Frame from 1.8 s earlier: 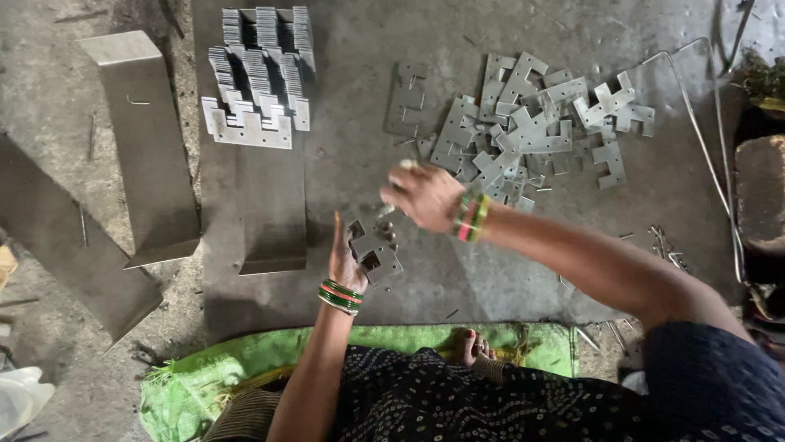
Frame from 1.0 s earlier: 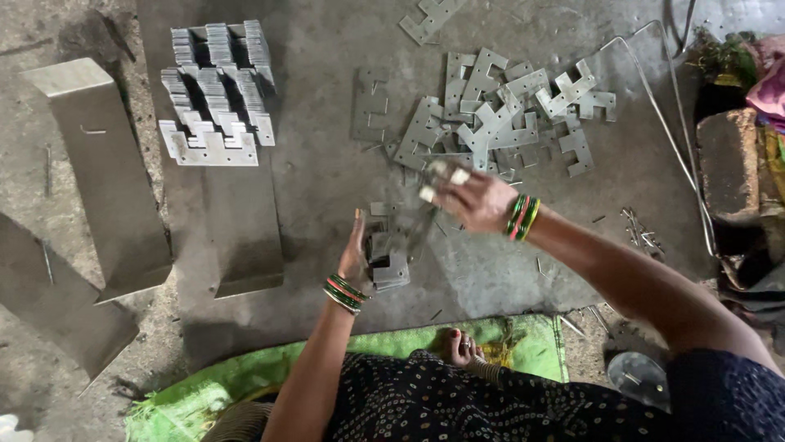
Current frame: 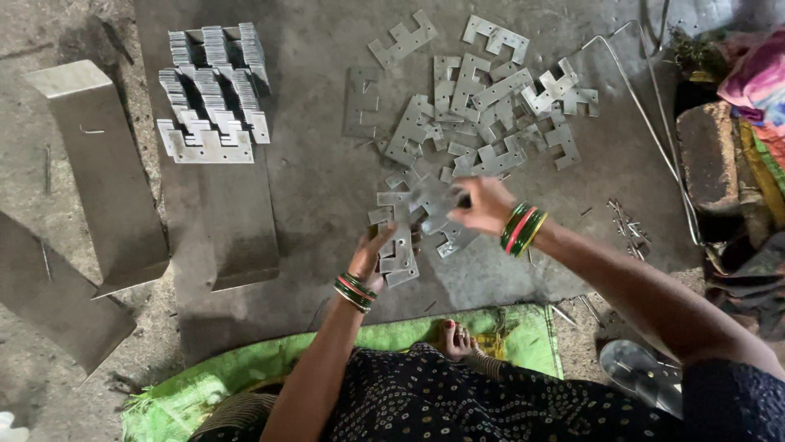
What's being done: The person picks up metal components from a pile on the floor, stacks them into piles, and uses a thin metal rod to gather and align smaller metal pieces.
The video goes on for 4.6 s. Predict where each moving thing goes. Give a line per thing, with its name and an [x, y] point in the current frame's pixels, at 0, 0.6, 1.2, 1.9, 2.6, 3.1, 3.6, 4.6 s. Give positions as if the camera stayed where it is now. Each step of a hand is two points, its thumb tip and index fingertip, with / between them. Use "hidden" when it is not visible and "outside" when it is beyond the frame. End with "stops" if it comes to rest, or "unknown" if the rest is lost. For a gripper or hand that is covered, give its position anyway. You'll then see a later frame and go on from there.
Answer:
stack of notched metal plates: [397, 243] [378, 251] [390, 249] [388, 252] [386, 253] [393, 253] [401, 259] [406, 260]
left hand: [392, 227]/[399, 221] [366, 228]/[371, 226] [370, 220]/[381, 226] [373, 223]/[394, 229] [356, 234]/[380, 227] [377, 228]/[398, 235] [382, 231]/[390, 231] [388, 228]/[409, 234]
right hand: [453, 213]/[451, 193] [426, 198]/[430, 182] [457, 209]/[438, 201] [429, 224]/[447, 192] [457, 202]/[459, 171] [497, 203]/[484, 174] [522, 179]/[498, 163] [534, 207]/[521, 176]

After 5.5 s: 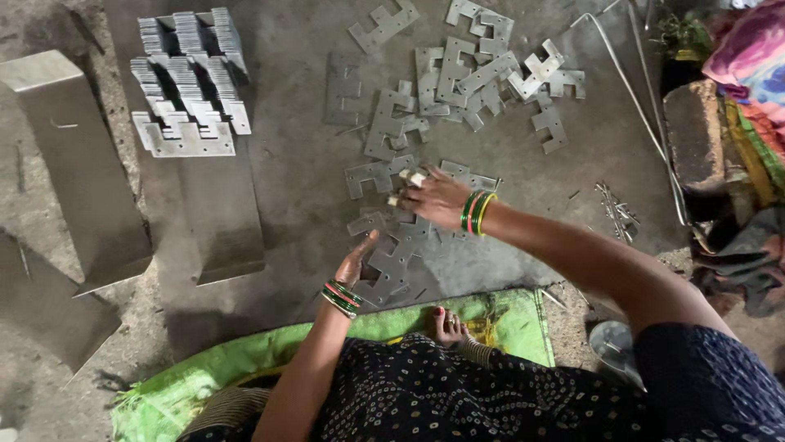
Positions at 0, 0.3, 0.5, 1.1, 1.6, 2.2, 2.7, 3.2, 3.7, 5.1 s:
stack of notched metal plates: [386, 262] [370, 259] [376, 254] [382, 254] [385, 258] [364, 249] [337, 255] [308, 254] [332, 246] [397, 242]
notched metal plate: [378, 176] [378, 176] [378, 176] [378, 176] [378, 176] [378, 176] [373, 182] [388, 272] [531, 204] [540, 146]
left hand: [368, 240]/[385, 248] [345, 244]/[361, 240] [347, 232]/[367, 236] [361, 241]/[375, 235] [366, 235]/[377, 233] [344, 234]/[353, 230] [304, 246]/[326, 240] [274, 248]/[300, 232] [300, 231]/[333, 224] [396, 241]/[402, 235]
right hand: [423, 209]/[396, 200] [429, 201]/[414, 200] [421, 204]/[393, 208] [453, 196]/[447, 195] [471, 201]/[447, 194] [436, 223]/[433, 201] [394, 195]/[387, 182] [406, 265]/[410, 268] [532, 210]/[530, 209] [436, 267]/[432, 242]

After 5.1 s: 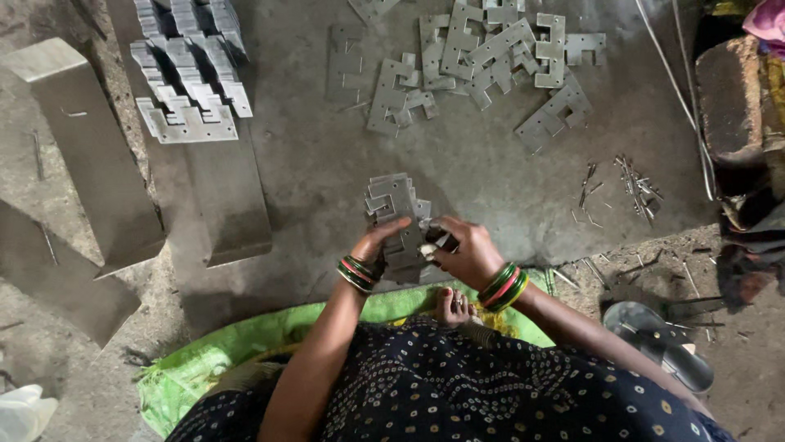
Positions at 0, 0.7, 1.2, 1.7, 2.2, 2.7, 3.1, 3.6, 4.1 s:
stack of notched metal plates: [399, 223] [435, 225] [435, 222] [436, 229] [450, 227] [320, 200] [210, 184] [189, 123] [187, 116]
thin bent metal rod: [682, 86] [682, 86] [682, 86] [682, 86] [682, 86] [682, 86] [682, 86] [682, 86] [666, 62]
left hand: [398, 222]/[406, 216] [424, 253]/[414, 218] [383, 206]/[388, 186] [395, 222]/[401, 197] [438, 232]/[447, 211] [325, 221]/[305, 177] [219, 217]/[204, 170] [209, 151]/[111, 68] [249, 163]/[180, 79]
right hand: [437, 248]/[432, 222] [432, 247]/[444, 206] [442, 242]/[460, 198] [453, 243]/[472, 197] [453, 248]/[474, 202] [462, 244]/[479, 207] [460, 242]/[473, 208] [633, 164]/[671, 145] [649, 189]/[671, 184]

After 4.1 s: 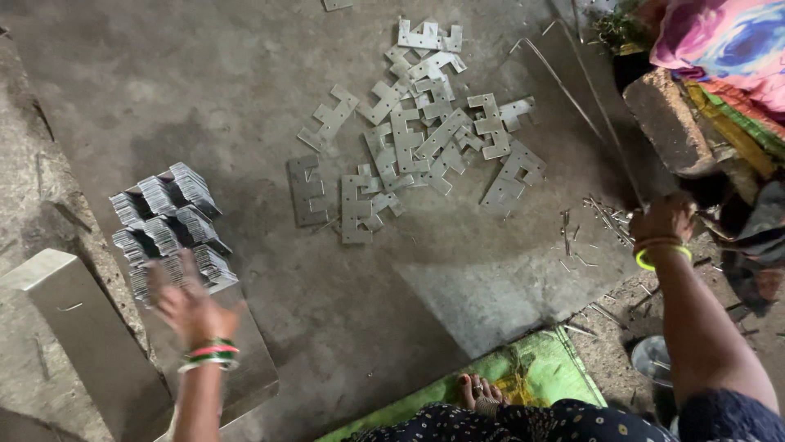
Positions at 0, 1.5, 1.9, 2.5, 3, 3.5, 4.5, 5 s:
thin bent metal rod: [595, 123] [451, 113] [393, 60] [415, 236] [396, 244] [455, 156] [456, 204] [509, 219]
left hand: [251, 297]/[175, 250] [305, 370]/[290, 324] [306, 376]/[288, 331] [307, 370]/[286, 326] [307, 372]/[285, 327] [309, 371]/[288, 325] [316, 370]/[294, 324] [319, 367]/[297, 321]
right hand: [640, 212]/[659, 202] [547, 193]/[549, 168] [424, 96]/[434, 78] [531, 276]/[532, 256] [514, 261]/[514, 247] [527, 194]/[540, 172] [532, 274]/[537, 244] [576, 301]/[581, 272]

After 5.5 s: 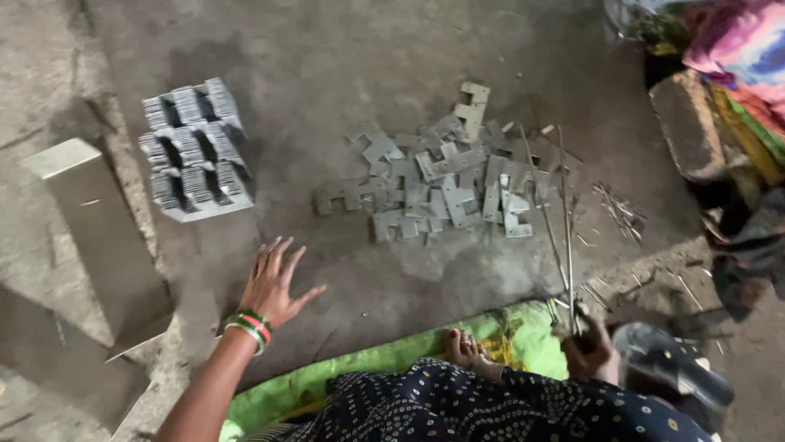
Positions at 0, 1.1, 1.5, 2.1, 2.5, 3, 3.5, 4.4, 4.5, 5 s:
thin bent metal rod: [558, 227] [613, 174] stops
small stack of notched metal plates: hidden [399, 217] [416, 242] [423, 237] [429, 241] [428, 241] [427, 243] [435, 256] [437, 253] [438, 244]
left hand: [321, 289]/[301, 243] [396, 230]/[396, 210] [404, 215]/[419, 214] [424, 228]/[428, 222] [427, 229]/[431, 223] [415, 226]/[422, 223] [401, 227]/[426, 222] [429, 232]/[447, 237] [423, 228]/[446, 231] [416, 217]/[448, 228]
right hand: [557, 338]/[576, 314] [519, 205]/[511, 176] [495, 208]/[488, 182] [499, 219]/[521, 202] [511, 215]/[523, 197] [478, 197]/[504, 172] [510, 212]/[520, 200] [507, 181]/[518, 146] [515, 183]/[523, 152] [503, 219]/[501, 209]

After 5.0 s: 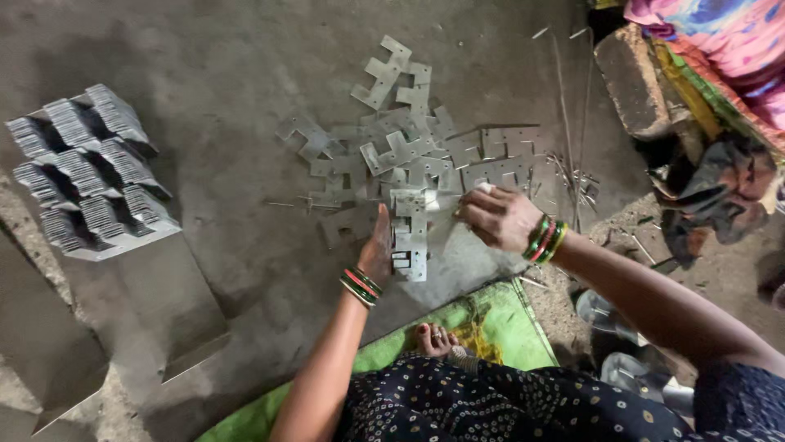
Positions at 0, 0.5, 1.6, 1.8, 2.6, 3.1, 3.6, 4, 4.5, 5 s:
small stack of notched metal plates: [410, 236] [406, 248] [399, 254] [402, 257] [377, 269] [362, 271] [372, 272] [373, 278] [375, 278] [358, 272]
left hand: [382, 211]/[418, 217] [378, 219]/[417, 225] [374, 224]/[408, 230] [383, 229]/[415, 238] [361, 247]/[385, 249] [344, 252]/[362, 249] [343, 249]/[382, 254] [350, 262]/[357, 261] [354, 261]/[366, 258] [320, 256]/[361, 246]
right hand: [473, 202]/[469, 192] [524, 156]/[508, 132] [501, 199]/[488, 169] [474, 202]/[472, 189] [417, 170]/[400, 146] [429, 188]/[404, 162] [425, 214]/[404, 203] [415, 186]/[400, 148] [410, 174]/[422, 154] [427, 212]/[417, 196]

